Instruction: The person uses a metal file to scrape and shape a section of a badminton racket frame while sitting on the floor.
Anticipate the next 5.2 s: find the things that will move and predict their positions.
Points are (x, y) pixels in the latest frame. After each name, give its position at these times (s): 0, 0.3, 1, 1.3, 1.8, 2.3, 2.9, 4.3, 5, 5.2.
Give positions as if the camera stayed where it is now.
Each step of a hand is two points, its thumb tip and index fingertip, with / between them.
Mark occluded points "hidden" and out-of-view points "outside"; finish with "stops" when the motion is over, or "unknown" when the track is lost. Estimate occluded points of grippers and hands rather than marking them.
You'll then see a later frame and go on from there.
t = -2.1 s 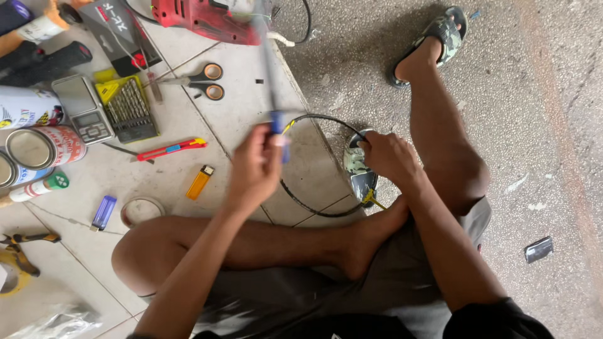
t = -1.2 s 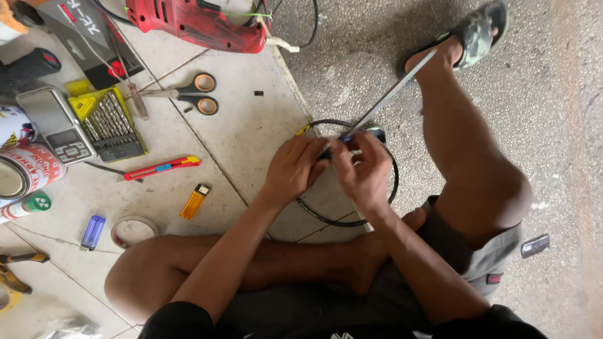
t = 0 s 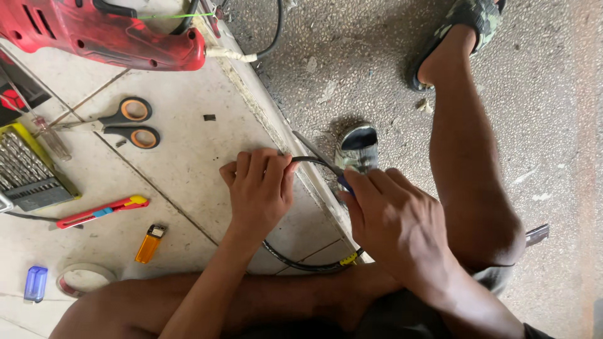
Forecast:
metal file with blue handle: (330, 168) (328, 166) (332, 169) (330, 167) (324, 160) (354, 162) (348, 160) (352, 164) (350, 159) (346, 159)
black and yellow badminton racket frame: (317, 268) (316, 266) (314, 265) (314, 263) (315, 261) (326, 258) (326, 255) (326, 260) (322, 253) (323, 254)
left hand: (292, 159)/(283, 169) (294, 161)/(288, 164) (291, 159)/(293, 159) (291, 158)/(295, 159) (295, 156)/(296, 156) (309, 147)/(311, 150) (310, 149)/(310, 151) (306, 149)/(310, 151) (299, 143)/(304, 144) (301, 144)/(304, 146)
right hand: (342, 190)/(348, 178) (339, 184)/(341, 175) (350, 192)/(349, 177) (348, 194)/(345, 176) (339, 182)/(340, 173) (371, 185)/(371, 173) (364, 182)/(358, 167) (371, 188)/(366, 170) (368, 184)/(364, 163) (363, 188)/(360, 163)

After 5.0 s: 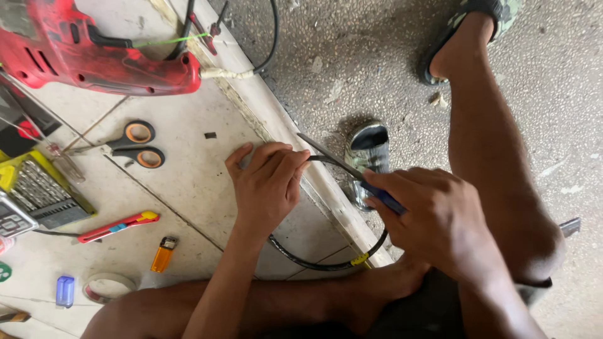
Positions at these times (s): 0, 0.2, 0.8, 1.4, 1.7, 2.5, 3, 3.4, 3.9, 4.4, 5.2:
metal file with blue handle: (352, 171) (349, 170) (356, 174) (362, 174) (368, 179) (361, 177) (355, 172) (361, 183) (342, 168) (330, 160) (331, 162)
right hand: (371, 196)/(367, 176) (367, 200)/(362, 175) (376, 194)/(371, 179) (381, 198)/(376, 179) (386, 205)/(383, 185) (379, 205)/(374, 182) (371, 196)/(368, 178) (379, 207)/(374, 187) (364, 190)/(356, 171) (351, 183)/(342, 165) (358, 184)/(343, 168)

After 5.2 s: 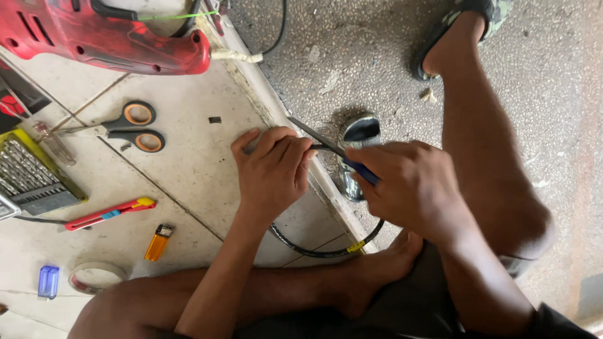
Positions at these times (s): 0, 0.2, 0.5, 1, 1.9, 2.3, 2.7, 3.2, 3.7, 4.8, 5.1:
metal file with blue handle: (336, 151) (353, 161) (353, 158) (351, 159) (362, 164) (356, 162) (356, 162) (357, 159) (367, 168) (368, 172) (363, 169)
right hand: (361, 173)/(349, 157) (375, 187)/(367, 166) (372, 183)/(365, 161) (375, 189)/(366, 170) (381, 188)/(376, 167) (372, 186)/(370, 165) (377, 188)/(372, 166) (375, 182)/(370, 161) (382, 195)/(383, 172) (383, 199)/(382, 176) (381, 199)/(376, 171)

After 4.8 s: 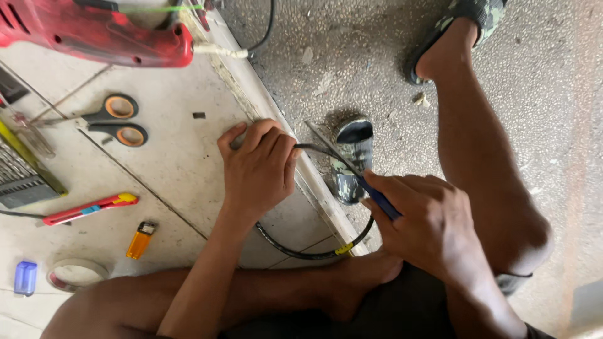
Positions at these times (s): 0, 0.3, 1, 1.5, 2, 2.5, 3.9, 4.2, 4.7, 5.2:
metal file with blue handle: (353, 171) (348, 168) (335, 153) (342, 160) (337, 162) (334, 158) (337, 158) (375, 183) (429, 142) (393, 145)
black and yellow badminton racket frame: (312, 256) (309, 254) (308, 253) (305, 252) (303, 252) (303, 254) (315, 256) (315, 259) (314, 253) (314, 243)
left hand: (289, 142)/(288, 154) (290, 142)/(287, 154) (290, 140)/(289, 151) (290, 143)/(287, 153) (293, 144)/(288, 153) (295, 144)/(289, 154) (290, 143)/(287, 154) (294, 145)/(290, 153) (295, 148)/(291, 148) (302, 148)/(290, 151)
right hand: (369, 199)/(366, 176) (367, 198)/(361, 170) (350, 179)/(347, 154) (361, 189)/(352, 163) (359, 193)/(348, 169) (356, 189)/(347, 159) (356, 188)/(350, 162) (396, 214)/(401, 193) (448, 173)/(462, 164) (473, 261)/(423, 195)

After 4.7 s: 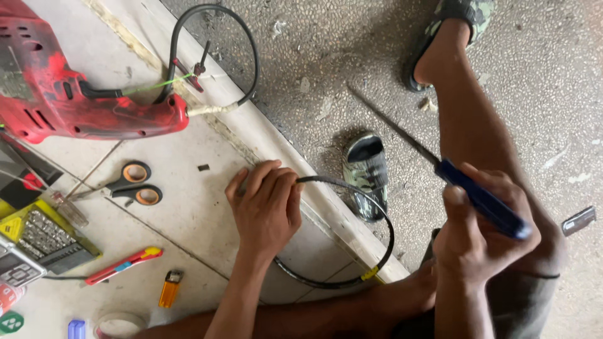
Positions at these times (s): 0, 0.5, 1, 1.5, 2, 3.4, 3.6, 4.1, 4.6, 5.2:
metal file with blue handle: (432, 158) (389, 170) (348, 193) (355, 198) (357, 198) (335, 200) (323, 184) (315, 181) (341, 198) (347, 200)
black and yellow badminton racket frame: (333, 285) (330, 276) (326, 281) (327, 278) (325, 278) (321, 283) (319, 282) (317, 280) (319, 279) (326, 279)
right hand: (456, 188)/(471, 176) (492, 287)/(428, 218) (409, 278)/(374, 247) (451, 280)/(386, 262) (447, 273)/(390, 262) (436, 284)/(371, 265) (404, 232)/(355, 227) (386, 230)/(347, 230) (438, 268)/(380, 262) (448, 281)/(383, 267)

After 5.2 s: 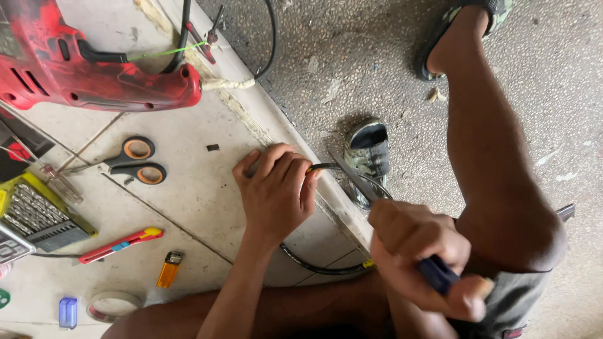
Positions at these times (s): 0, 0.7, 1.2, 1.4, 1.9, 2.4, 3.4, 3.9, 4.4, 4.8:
metal file with blue handle: (372, 196) (348, 173) (365, 183) (383, 194) (379, 188) (378, 186) (391, 200) (361, 180) (347, 176) (350, 180)
right hand: (484, 288)/(404, 265) (439, 209)/(381, 219) (466, 277)/(395, 228) (490, 260)/(419, 256) (465, 240)/(410, 234) (451, 237)/(406, 233) (489, 267)/(427, 260) (448, 231)/(393, 222) (435, 230)/(379, 216) (447, 232)/(386, 221)

